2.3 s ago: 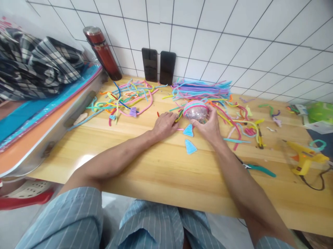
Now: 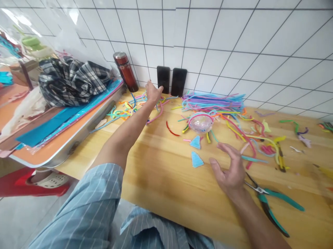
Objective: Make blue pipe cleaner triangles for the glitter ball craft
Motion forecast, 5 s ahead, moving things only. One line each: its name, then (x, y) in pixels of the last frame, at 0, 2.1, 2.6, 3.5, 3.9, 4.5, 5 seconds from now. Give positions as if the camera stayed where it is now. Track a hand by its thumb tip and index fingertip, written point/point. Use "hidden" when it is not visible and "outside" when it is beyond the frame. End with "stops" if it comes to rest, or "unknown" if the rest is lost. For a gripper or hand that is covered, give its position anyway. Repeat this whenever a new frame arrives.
right hand: (209, 157)/(222, 143) (206, 156)/(206, 146) (206, 155)/(207, 145) (203, 155)/(205, 145) (215, 143)/(222, 133) (316, 135)/(309, 134) (221, 155)/(223, 157)

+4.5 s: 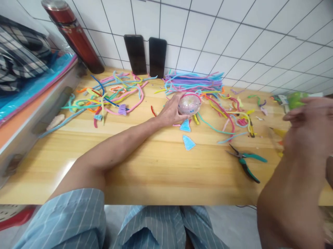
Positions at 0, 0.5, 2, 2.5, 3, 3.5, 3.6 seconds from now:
left hand: (189, 119)/(187, 93) (181, 96)/(174, 90) (186, 153)/(173, 157) (180, 136)/(182, 129) (179, 135)/(179, 124) stops
right hand: (285, 103)/(278, 103) (214, 133)/(214, 136) (196, 126)/(201, 117) (184, 115)/(193, 90) (186, 110)/(195, 94) stops

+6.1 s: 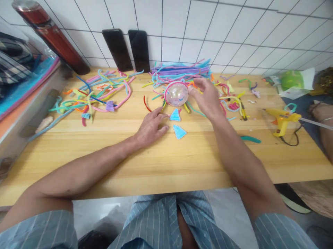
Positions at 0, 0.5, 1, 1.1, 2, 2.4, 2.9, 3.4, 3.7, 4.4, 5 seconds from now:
yellow and black utility knife: (243, 111) (243, 109) (272, 94) (282, 89) (188, 98) (186, 101) (186, 102) (186, 101) (188, 102) (187, 100) (186, 100)
left hand: (166, 126)/(169, 116) (167, 125)/(169, 115) (167, 124)/(168, 114) (168, 123)/(168, 109) (184, 109)/(182, 84) (186, 110)/(183, 84) (187, 109)/(183, 84) (186, 108)/(183, 85) (186, 109)/(183, 85) (187, 105)/(184, 86) (186, 104)/(181, 85)
right hand: (188, 88)/(191, 81) (244, 108)/(244, 111) unknown

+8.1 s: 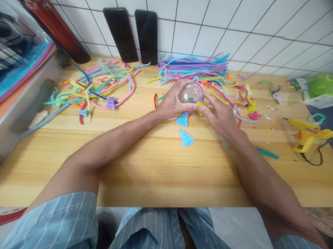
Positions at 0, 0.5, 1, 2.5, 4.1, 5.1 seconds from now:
yellow and black utility knife: (200, 104) (200, 103) (200, 104) hidden (277, 88) (253, 90)
left hand: (197, 110)/(195, 83) (198, 109)/(194, 83) (198, 110)/(196, 83) (196, 108)/(194, 93) (129, 105)/(132, 99) (138, 103)/(142, 104)

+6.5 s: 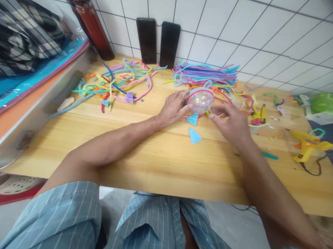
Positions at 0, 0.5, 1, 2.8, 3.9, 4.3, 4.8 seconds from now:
left hand: (192, 106)/(191, 92) (155, 93)/(150, 93) (142, 97)/(141, 97) unknown
right hand: (207, 116)/(210, 109) (200, 128)/(198, 128) (198, 130)/(196, 128) (198, 128)/(194, 128) (206, 116)/(208, 106) (212, 108)/(210, 111) (222, 108)/(221, 113)

